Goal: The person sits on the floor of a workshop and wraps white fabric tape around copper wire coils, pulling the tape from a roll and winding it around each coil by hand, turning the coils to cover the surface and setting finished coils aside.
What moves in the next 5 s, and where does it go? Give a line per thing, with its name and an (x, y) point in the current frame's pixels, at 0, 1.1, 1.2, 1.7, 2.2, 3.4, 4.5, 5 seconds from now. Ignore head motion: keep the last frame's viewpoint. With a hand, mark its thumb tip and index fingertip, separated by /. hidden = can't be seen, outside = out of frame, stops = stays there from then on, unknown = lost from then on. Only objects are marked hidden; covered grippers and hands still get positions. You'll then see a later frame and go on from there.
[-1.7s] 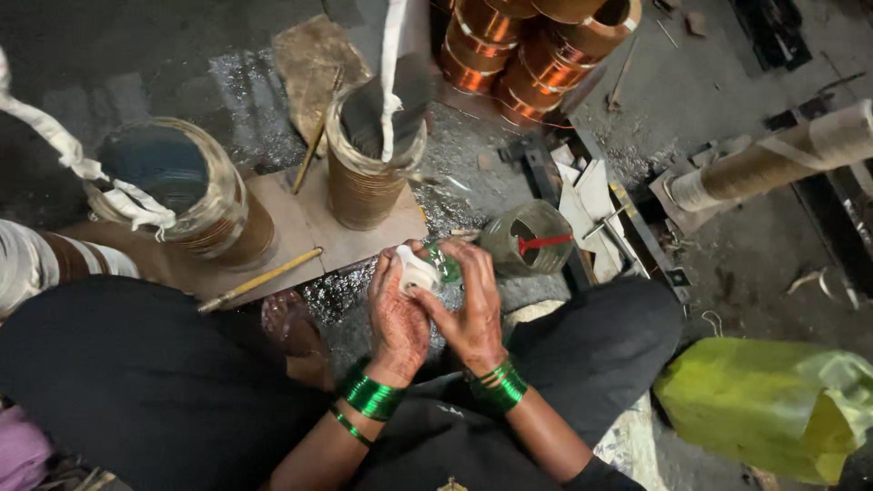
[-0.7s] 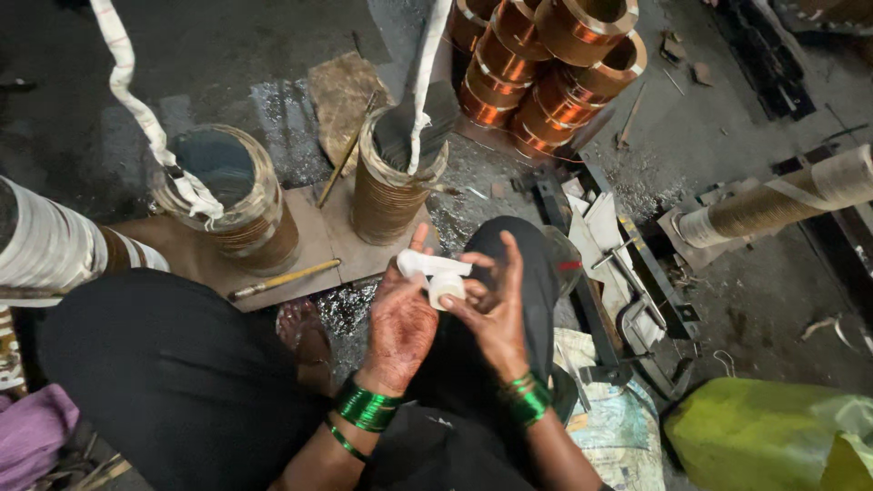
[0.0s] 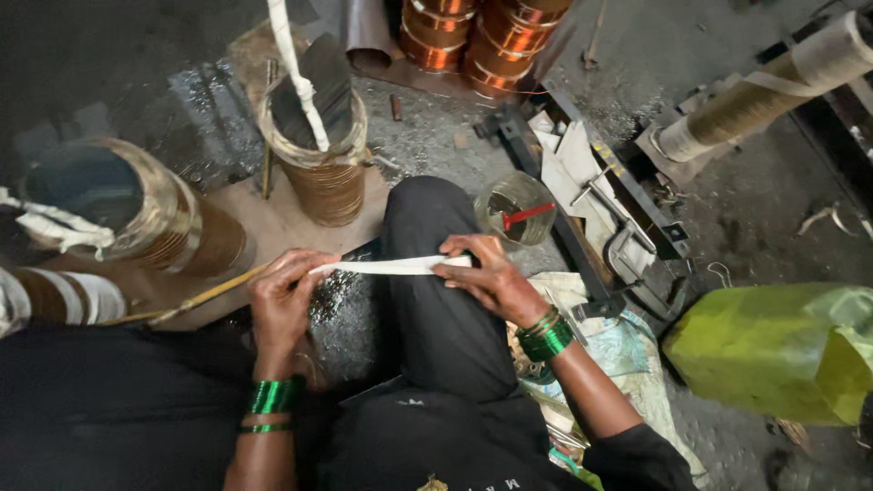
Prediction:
roll of white fabric tape: (458, 261) (510, 153) (510, 176) (491, 249) (494, 250) (240, 141) (333, 56) (418, 115)
left hand: (321, 271)/(330, 257) (324, 133)/(319, 131) (334, 155)/(328, 156) (380, 174)/(372, 176) (379, 171)/(369, 152) (345, 186)/(339, 159) (381, 149)/(355, 158) (374, 165)/(377, 153)
right hand: (453, 286)/(439, 267) (510, 161)/(516, 137) (511, 181)/(515, 163) (495, 254)/(493, 236) (497, 256)/(498, 238) (256, 139)/(249, 120) (349, 66)/(327, 36) (432, 126)/(415, 99)

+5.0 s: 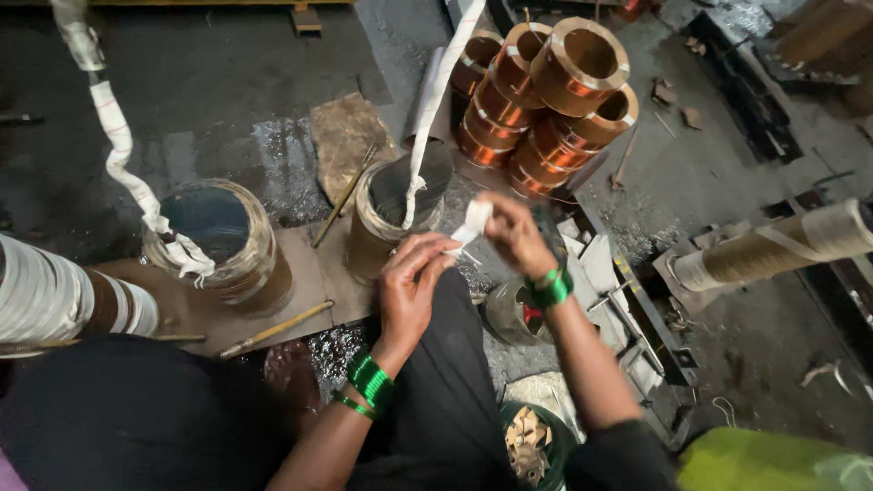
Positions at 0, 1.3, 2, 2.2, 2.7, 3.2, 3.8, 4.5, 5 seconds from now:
roll of white fabric tape: (479, 214) hidden (408, 245) (417, 242) (464, 263) (436, 260) (436, 254) (435, 248) (447, 211)
left hand: (445, 255)/(451, 246) (414, 243)/(414, 232) (446, 286)/(434, 246) (439, 278)/(438, 249) (430, 271)/(413, 232) (439, 266)/(439, 256) (459, 205)/(449, 200) (440, 259)/(433, 247) (445, 223)/(430, 204)
right hand: (490, 226)/(478, 199) (414, 257)/(374, 235) (425, 243)/(387, 237) (439, 243)/(412, 226) (465, 278)/(473, 258) (472, 273)/(469, 265) (471, 216)/(465, 191) (474, 249)/(461, 254) (466, 211)/(459, 190)

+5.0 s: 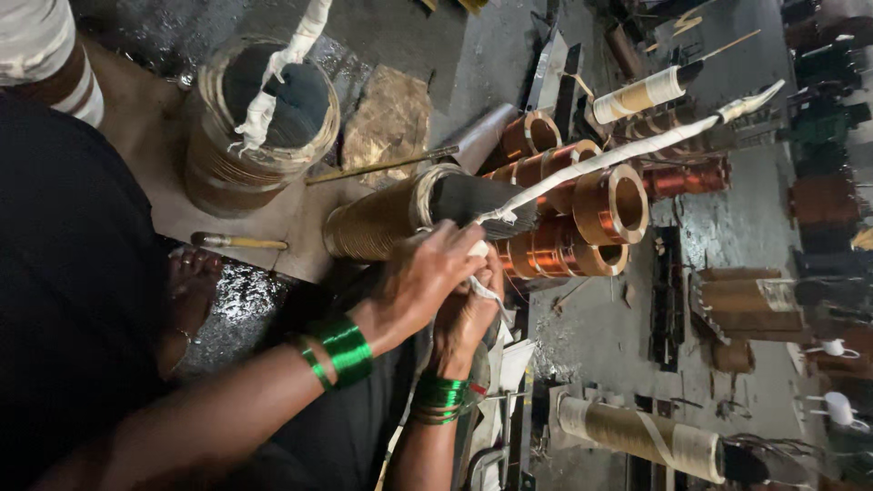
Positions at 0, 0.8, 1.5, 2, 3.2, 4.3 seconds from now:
roll of white fabric tape: (476, 252) (484, 252) (415, 270) (403, 273) (445, 249) (396, 262)
left hand: (476, 264)/(477, 239) (466, 286)/(500, 256) (428, 282)/(426, 272) (406, 268)/(389, 256) (415, 294)/(441, 264) (404, 253)/(412, 252)
right hand: (489, 263)/(488, 239) (470, 270)/(495, 245) (424, 302)/(426, 289) (416, 277)/(401, 256) (475, 274)/(436, 251) (427, 306)/(422, 281)

